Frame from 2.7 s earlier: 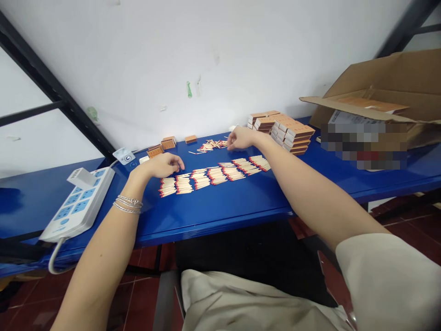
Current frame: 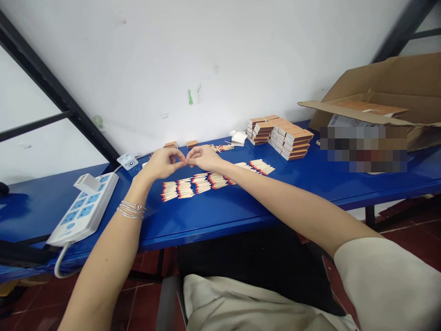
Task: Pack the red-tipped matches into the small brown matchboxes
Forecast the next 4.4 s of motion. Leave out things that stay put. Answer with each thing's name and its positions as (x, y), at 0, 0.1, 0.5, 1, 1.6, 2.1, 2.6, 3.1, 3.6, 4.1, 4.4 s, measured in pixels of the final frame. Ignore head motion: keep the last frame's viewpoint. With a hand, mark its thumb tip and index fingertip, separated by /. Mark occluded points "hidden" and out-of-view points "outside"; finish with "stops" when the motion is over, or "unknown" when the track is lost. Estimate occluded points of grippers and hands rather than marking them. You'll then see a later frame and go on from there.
red-tipped match: (186, 163) (185, 163) (184, 175) hidden hidden hidden hidden hidden hidden hidden hidden
red-tipped match: (194, 158) (194, 158) (194, 158) (193, 158) (201, 161) (199, 165) (197, 174) hidden hidden hidden hidden
red-tipped match: hidden hidden hidden hidden hidden hidden hidden hidden (210, 153) (213, 157) (212, 167)
left hand: (187, 164)/(184, 162) (186, 164)/(183, 164) (182, 176)/(184, 177) (183, 171)/(185, 173) stops
right hand: (186, 162)/(187, 162) (185, 162)/(186, 162) (199, 155)/(199, 155) (193, 158)/(194, 156) (204, 159)/(196, 161) (201, 166)/(198, 167) (203, 171)/(197, 173) (207, 155)/(203, 156) (215, 156)/(212, 157) (218, 158)/(215, 159) (220, 166)/(215, 168)

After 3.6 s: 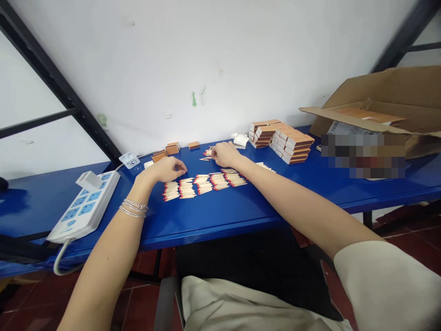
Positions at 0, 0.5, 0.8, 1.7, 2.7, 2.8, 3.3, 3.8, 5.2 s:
red-tipped match: (212, 154) (215, 158) (214, 168) hidden hidden hidden hidden hidden hidden
red-tipped match: hidden hidden hidden (217, 161) (225, 168) (225, 168) (224, 167) hidden hidden
red-tipped match: hidden hidden hidden hidden hidden hidden (231, 150) (231, 154) (236, 163)
right hand: (217, 157)/(213, 158) (220, 159)/(216, 160) (222, 168)/(217, 169) (226, 158)/(218, 159) (230, 166)/(222, 166) (230, 166)/(222, 167) (237, 153)/(232, 151) (241, 155)/(236, 154) (255, 163)/(251, 159)

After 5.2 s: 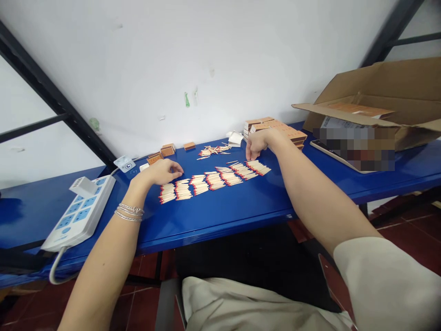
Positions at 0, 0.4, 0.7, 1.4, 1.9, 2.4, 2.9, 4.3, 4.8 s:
red-tipped match: hidden hidden (225, 152) (190, 161) (191, 161) (169, 180) hidden hidden hidden
left hand: (181, 174)/(182, 174) (181, 174)/(183, 175) (181, 174)/(182, 175) (192, 162)/(193, 159) (191, 164)/(190, 165) (167, 181)/(165, 182) (172, 175)/(170, 177) (175, 171)/(182, 172) (172, 176)/(184, 178)
right hand: (250, 161)/(247, 158) (234, 161)/(230, 163) (231, 154)/(227, 152) (194, 164)/(191, 164) (194, 160)/(190, 160) (221, 150)/(220, 148) (228, 153)/(226, 150) (206, 155)/(199, 156) (210, 157)/(207, 159)

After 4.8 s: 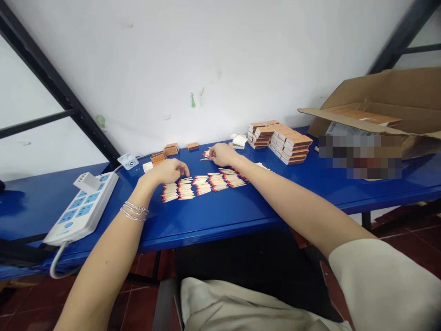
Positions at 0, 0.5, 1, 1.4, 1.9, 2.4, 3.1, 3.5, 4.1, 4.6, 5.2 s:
red-tipped match: (209, 157) (199, 172) hidden hidden hidden hidden hidden hidden hidden hidden hidden
red-tipped match: (204, 160) (204, 159) (204, 159) (207, 164) (210, 172) hidden hidden hidden hidden hidden hidden
red-tipped match: hidden hidden hidden hidden hidden (212, 153) (216, 162) (220, 161) (224, 164) hidden hidden
red-tipped match: hidden hidden hidden hidden hidden hidden hidden hidden hidden (216, 161) (223, 168)
right hand: (213, 158)/(210, 159) (207, 171)/(203, 173) (211, 160)/(205, 158) (208, 164)/(207, 165) (216, 171)/(208, 170) (216, 156)/(212, 155) (223, 162)/(220, 162) (227, 162)/(222, 161) (231, 161)/(226, 162) (221, 161)/(214, 159) (227, 166)/(220, 166)

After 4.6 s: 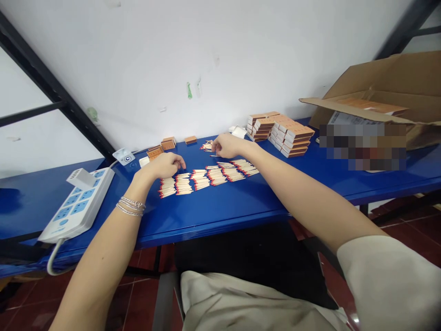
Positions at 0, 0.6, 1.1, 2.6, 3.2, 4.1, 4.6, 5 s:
red-tipped match: (214, 155) (222, 162) hidden hidden hidden hidden hidden hidden
red-tipped match: hidden hidden hidden hidden hidden (232, 143) (187, 151) (189, 146)
left hand: (176, 166)/(184, 169) (177, 166)/(184, 169) (176, 167)/(183, 169) (176, 167)/(183, 169) (176, 167)/(184, 169) (177, 166)/(184, 168) (195, 156)/(194, 153) (192, 150)/(187, 151)
right hand: (220, 155)/(212, 153) (225, 160)/(218, 160) (221, 154)/(218, 154) (249, 157)/(251, 153) (225, 158)/(217, 159) (237, 148)/(235, 147) (191, 151)/(189, 152) (192, 144)/(188, 147)

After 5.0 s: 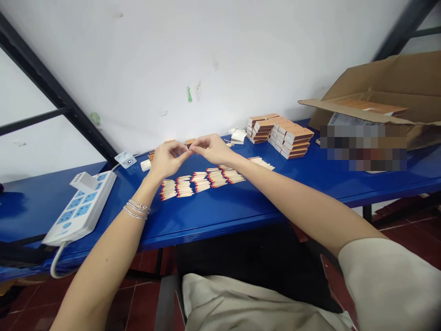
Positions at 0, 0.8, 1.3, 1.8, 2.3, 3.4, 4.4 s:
red-tipped match: (189, 149) (172, 175) (171, 178) hidden hidden hidden hidden
red-tipped match: hidden hidden (221, 149) (186, 168) hidden hidden hidden
left hand: (192, 152)/(188, 153) (168, 173)/(173, 175) (162, 177)/(172, 179) (163, 171)/(173, 170) (169, 172)/(181, 173) stops
right hand: (192, 147)/(189, 150) (221, 150)/(222, 147) (224, 149)/(224, 147) (195, 166)/(190, 169) (203, 153)/(198, 155) (208, 169)/(204, 172) (209, 149)/(209, 147)

